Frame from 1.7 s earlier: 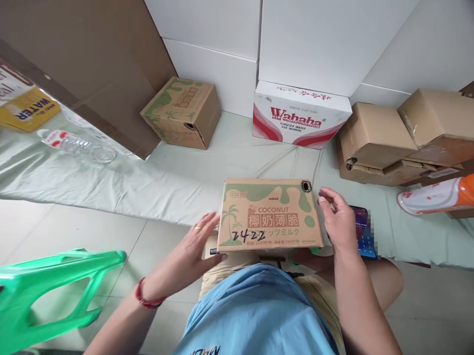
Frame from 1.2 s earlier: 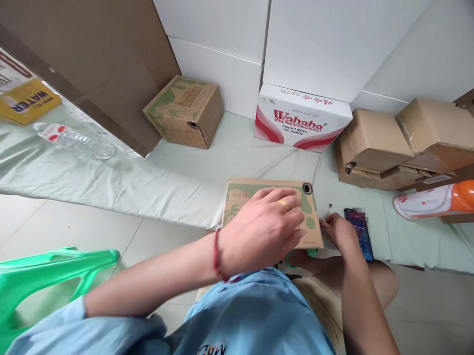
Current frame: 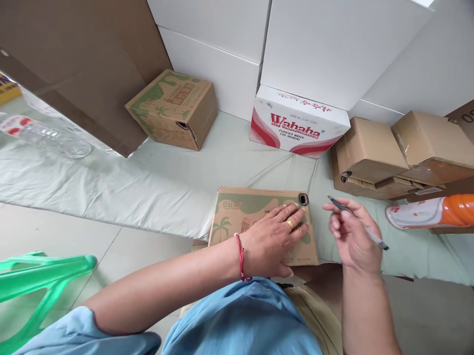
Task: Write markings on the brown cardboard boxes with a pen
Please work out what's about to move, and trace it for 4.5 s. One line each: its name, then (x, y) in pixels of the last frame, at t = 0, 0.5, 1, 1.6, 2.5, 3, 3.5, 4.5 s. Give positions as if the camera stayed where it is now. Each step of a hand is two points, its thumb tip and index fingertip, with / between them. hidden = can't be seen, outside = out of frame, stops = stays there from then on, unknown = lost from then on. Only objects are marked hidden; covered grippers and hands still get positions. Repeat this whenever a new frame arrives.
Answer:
black and clear pen: (358, 223) (334, 205) (333, 205) (337, 208) (338, 208) (333, 207) (339, 208) (317, 204)
left hand: (291, 275)/(308, 227) (293, 270)/(309, 226) (293, 268)/(301, 236) (293, 268)/(301, 236) (293, 268)/(309, 225) (293, 268)/(309, 225) (293, 268)/(309, 225) (215, 226)/(225, 211)
right hand: (341, 211)/(340, 204) (311, 197)/(311, 198) (310, 199)/(310, 202) (313, 201)/(311, 206) (319, 199)/(317, 202) (314, 199)/(313, 202) (317, 194)/(317, 195) (310, 233)/(298, 220)

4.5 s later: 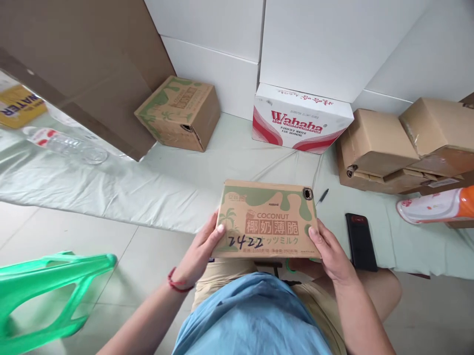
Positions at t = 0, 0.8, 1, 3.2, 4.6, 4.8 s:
brown coconut cardboard box marked 2422: (267, 221) (256, 219) (260, 222) (382, 112) stops
brown coconut cardboard box with a corner hole: (179, 113) (179, 113) (179, 113) (176, 113) (206, 197) (215, 193)
left hand: (219, 223)/(229, 209) (214, 236)/(214, 197) (217, 233)/(220, 202) (198, 139)/(194, 132) (133, 245)/(149, 248) (162, 235)/(176, 234)
right hand: (314, 228)/(302, 216) (290, 262)/(310, 200) (299, 263)/(313, 201) (355, 245)/(359, 242) (261, 178)/(263, 178) (249, 182)/(251, 181)

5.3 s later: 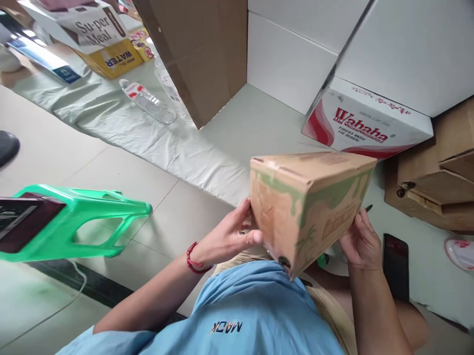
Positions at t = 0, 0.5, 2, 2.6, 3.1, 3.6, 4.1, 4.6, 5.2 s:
brown coconut cardboard box with a corner hole: (307, 207) (291, 195) (308, 217) (338, 230) (336, 223) (324, 217) (318, 224) (362, 195) (361, 191)
black and clear pen: (368, 209) (368, 209) (368, 209) (368, 209) (368, 209) (368, 209) (368, 209) (386, 212) (406, 215)
left hand: (266, 232)/(272, 200) (235, 198)/(256, 200) (261, 230)/(262, 210) (276, 234)/(273, 208) (270, 223)/(273, 208) (262, 219)/(272, 201) (295, 256)/(305, 212) (344, 259)/(362, 235) (370, 238)/(372, 230)
right hand: (354, 213)/(354, 202) (354, 234)/(363, 206) unknown

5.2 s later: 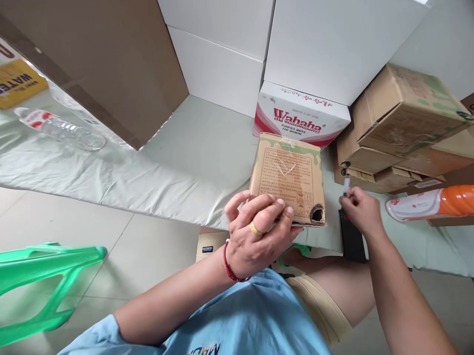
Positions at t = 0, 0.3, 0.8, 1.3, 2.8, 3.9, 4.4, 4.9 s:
black and clear pen: (346, 189) (393, 205) (388, 208) (385, 219) (386, 218) (393, 213) (395, 215) (396, 216)
left hand: (297, 221)/(293, 214) (299, 215)/(300, 213) (302, 213)/(299, 213) (296, 209)/(299, 215) (294, 208)/(297, 215) (299, 210)/(298, 215) stops
right hand: (338, 198)/(342, 200) (373, 200)/(368, 196) (345, 200)/(340, 201) (334, 204)/(331, 207) (336, 206)/(333, 208) (346, 197)/(340, 205) (349, 201)/(344, 207) (352, 204)/(346, 211)

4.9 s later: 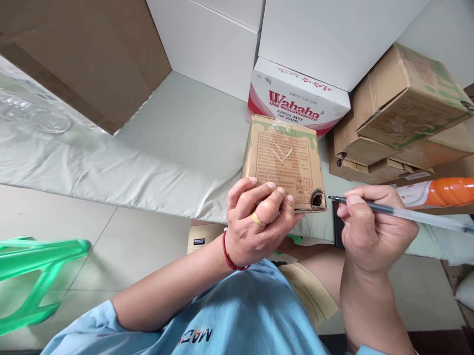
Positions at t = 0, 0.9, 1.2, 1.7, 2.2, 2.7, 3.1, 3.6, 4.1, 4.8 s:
brown coconut cardboard box with a corner hole: (284, 165) (285, 166) (283, 166) (285, 166) (279, 168) (294, 162) (302, 125) (298, 120) (301, 129) (285, 119)
black and clear pen: (403, 213) (403, 222) (410, 224) hidden hidden hidden (303, 203) stops
black smartphone: (338, 226) (338, 226) (338, 226) (343, 217) (342, 224) (329, 199) (332, 165) (338, 193) (341, 203) (342, 207)
left hand: (298, 207)/(296, 208) (296, 206)/(296, 210) (299, 211)/(295, 208) (292, 210)/(301, 206) (259, 219)/(236, 164) (270, 199)/(277, 163) (290, 169)/(297, 159) (293, 158)/(301, 152) (290, 174)/(295, 175) (272, 163)/(270, 151)
right hand: (353, 198)/(345, 205) (350, 205)/(343, 212) (364, 194)/(362, 188) (328, 214)/(351, 207) (331, 232)/(342, 235) (322, 216)/(313, 197) (324, 179)/(320, 169) (314, 214)/(342, 191) (306, 220)/(357, 201) (318, 222)/(353, 207)

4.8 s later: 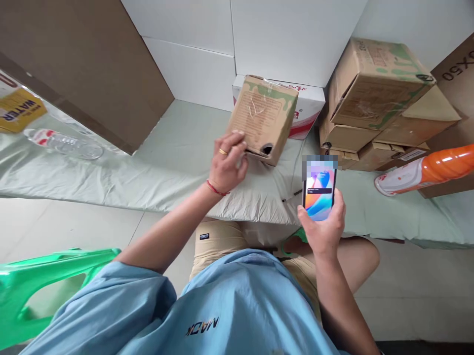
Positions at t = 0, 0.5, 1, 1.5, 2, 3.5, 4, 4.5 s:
brown coconut cardboard box marked 2422: (379, 85) (379, 85) (379, 85) (379, 85) (379, 85) (379, 85) (382, 93) (384, 103)
brown coconut cardboard box with a corner hole: (263, 119) (275, 138) (289, 146) (235, 189) (234, 187) (166, 104) stops
black smartphone: (319, 189) (332, 200) stops
left hand: (250, 157)/(248, 148) (255, 121)/(239, 116) (271, 132)/(265, 134) (181, 205)/(193, 201) (203, 211)/(211, 209) (213, 157)/(209, 161) (300, 115)/(315, 129) (332, 149)/(340, 136)
right hand: (299, 205)/(333, 189) (319, 210)/(340, 204) (337, 180)/(334, 174) (248, 212)/(246, 195) (243, 229)/(233, 214) (385, 165)/(382, 163) unknown

